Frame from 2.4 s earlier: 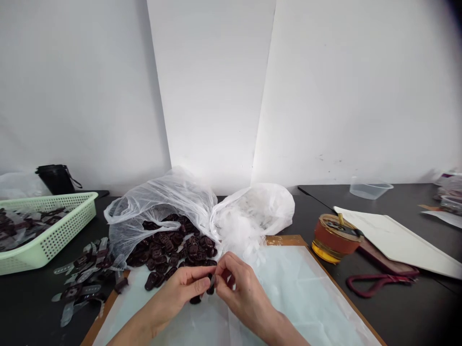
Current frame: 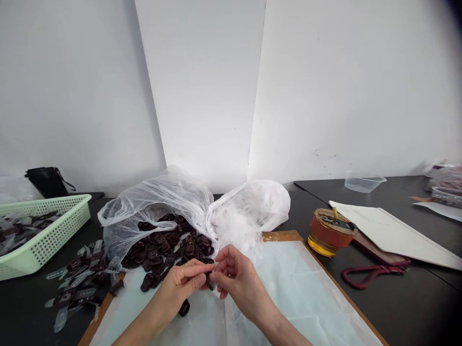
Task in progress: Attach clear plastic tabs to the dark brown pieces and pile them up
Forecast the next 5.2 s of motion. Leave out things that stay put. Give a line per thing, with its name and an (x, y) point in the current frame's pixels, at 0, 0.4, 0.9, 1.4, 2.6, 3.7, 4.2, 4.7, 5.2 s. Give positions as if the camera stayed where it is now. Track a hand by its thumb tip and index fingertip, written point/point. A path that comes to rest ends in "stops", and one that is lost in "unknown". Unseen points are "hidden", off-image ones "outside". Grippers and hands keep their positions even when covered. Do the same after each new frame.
dark brown plastic piece: (209, 281) (207, 278) (210, 276) (211, 276) (124, 280) stops
clear plastic tab: (210, 276) (205, 274) (201, 273) (200, 272) (112, 279) stops
dark brown plastic piece: (184, 308) (184, 308) (184, 308) (184, 308) hidden (191, 286) (194, 273) (199, 273) (198, 279)
clear plastic tab: hidden hidden hidden hidden hidden (214, 273) (206, 268) (205, 274) (205, 273)
left hand: (209, 277)/(219, 266) (207, 273)/(209, 267) (200, 259)/(194, 263) (201, 258)/(200, 264) (218, 309)/(220, 295) (195, 298)/(198, 283) (195, 259)/(201, 262) (199, 262)/(202, 266) (201, 263)/(194, 276)
right hand: (213, 275)/(218, 265) (208, 278)/(211, 272) (212, 280)/(209, 273) (213, 282)/(210, 275) (235, 297)/(232, 295) (215, 269)/(221, 268) (209, 270)/(206, 272) (214, 275)/(208, 283) (211, 275)/(206, 279)

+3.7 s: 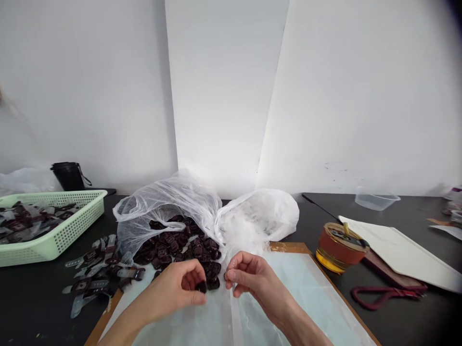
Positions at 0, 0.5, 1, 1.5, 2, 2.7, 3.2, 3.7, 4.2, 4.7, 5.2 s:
dark brown plastic piece: (201, 286) (207, 274) (211, 274) (209, 281) (210, 286) (208, 290) (215, 274) (215, 274) (215, 283) (219, 281) (218, 278)
clear plastic tab: (226, 276) (217, 270) (216, 276) (215, 276) (215, 280) (212, 284) (217, 276) (216, 273) (219, 276) (222, 271) (219, 276)
left hand: (204, 299)/(207, 285) (206, 261)/(212, 264) (210, 264)/(213, 269) (212, 265)/(204, 278) (216, 272)/(204, 282) (216, 271)/(207, 282) (218, 276)/(220, 269) (217, 271)/(220, 264) (218, 277)/(223, 274) (218, 277)/(223, 270) (219, 279)/(222, 268)
right hand: (227, 272)/(231, 272) (220, 273)/(217, 275) (224, 279)/(218, 286) (220, 279)/(215, 281) (218, 284)/(214, 286) (210, 286)/(217, 285) (215, 273)/(218, 277) (218, 273)/(217, 278) (221, 273)/(224, 275) (225, 262)/(228, 268) (219, 272)/(224, 271)

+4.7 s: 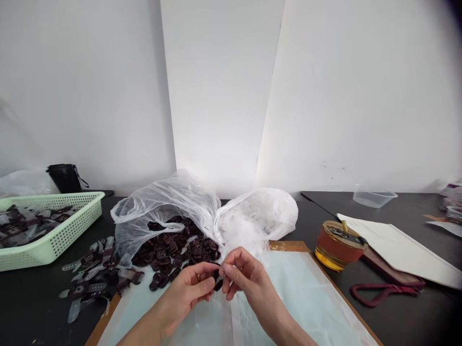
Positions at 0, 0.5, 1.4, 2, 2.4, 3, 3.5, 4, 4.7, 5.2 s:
dark brown plastic piece: (218, 282) (217, 279) (217, 279) (217, 279) (218, 279) (217, 280) (219, 277) (221, 277) (181, 262) hidden
clear plastic tab: (221, 272) (218, 276) (217, 275) (217, 276) (216, 277) (216, 276) (215, 276) (209, 270) (189, 265) hidden
left hand: (217, 278)/(222, 271) (219, 280)/(221, 269) (220, 282)/(222, 269) (223, 282)/(222, 269) (223, 286)/(224, 271) (218, 273)/(218, 283) (219, 273)/(214, 288) (204, 263)/(202, 275) (184, 252)/(186, 253) (165, 249)/(172, 249)
right hand: (224, 262)/(228, 268) (219, 273)/(223, 272) (221, 276)/(227, 274) (222, 272)/(230, 274) (221, 274)/(228, 275) (219, 278)/(226, 279) (222, 284)/(215, 277) (225, 285)/(219, 278) (234, 263)/(232, 260) (254, 304)/(247, 299)

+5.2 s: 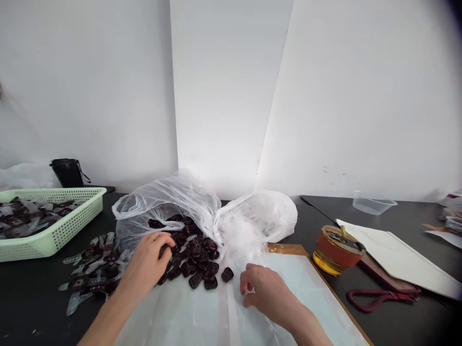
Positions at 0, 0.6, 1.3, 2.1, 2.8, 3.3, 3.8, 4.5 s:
dark brown plastic piece: hidden hidden hidden (180, 266) (202, 268) (202, 262) (207, 270) (213, 279)
clear plastic tab: hidden hidden (227, 268) (226, 254) (215, 270) (214, 272) (215, 270) (214, 274)
left hand: (165, 246)/(172, 247) (195, 259)/(200, 261) (227, 295)/(229, 292) (183, 267)/(187, 265) (208, 263)/(197, 267) (203, 259)/(200, 254) (208, 259)/(210, 259) (214, 265)/(213, 269)
right hand: (252, 304)/(244, 299) (256, 292)/(241, 293) (230, 258)/(231, 255) (241, 251)/(245, 260) (217, 272)/(216, 271) (216, 274)/(217, 268) (217, 270)/(221, 271) (218, 277)/(211, 284)

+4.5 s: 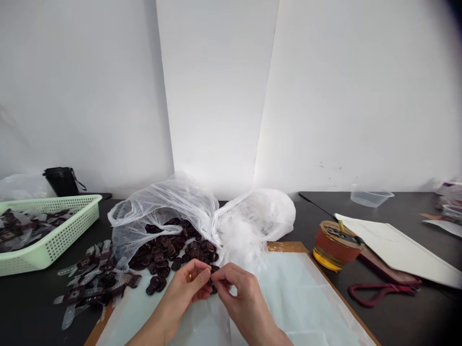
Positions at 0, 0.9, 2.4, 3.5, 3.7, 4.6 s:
dark brown plastic piece: (212, 283) (206, 290) (212, 278) stops
left hand: (212, 268)/(212, 272) (214, 269)/(204, 282) (213, 275)/(216, 264) (211, 269)/(220, 265) (215, 278)/(221, 265) (215, 277)/(221, 264)
right hand: (217, 280)/(209, 288) (211, 288)/(210, 279) (214, 279)/(214, 285) (223, 278)/(223, 284) (223, 280)/(222, 286) (217, 269)/(216, 271)

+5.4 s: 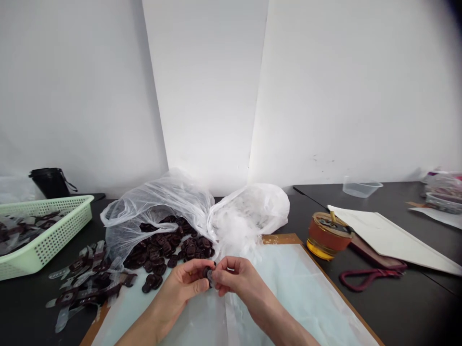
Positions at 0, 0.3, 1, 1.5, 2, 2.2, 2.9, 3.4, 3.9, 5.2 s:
clear plastic tab: (210, 275) (210, 276) (210, 276) (209, 275) (206, 276) (207, 276) (206, 275) (205, 272) (208, 271) (200, 276)
left hand: (211, 279)/(212, 264) (215, 283)/(215, 266) (217, 285)/(217, 268) (217, 287)/(218, 268) (217, 289)/(218, 270) (217, 288)/(218, 268) (215, 286)/(219, 265) (213, 282)/(212, 263) (209, 269)/(210, 266) (185, 272)/(186, 269)
right hand: (212, 272)/(217, 278) (214, 276)/(216, 280) (215, 276)/(216, 279) (214, 275)/(215, 278) (211, 276)/(213, 279) (208, 272)/(211, 277) (210, 270)/(207, 275) (207, 268)/(211, 277) (211, 264)/(213, 271) (212, 287)/(205, 275)

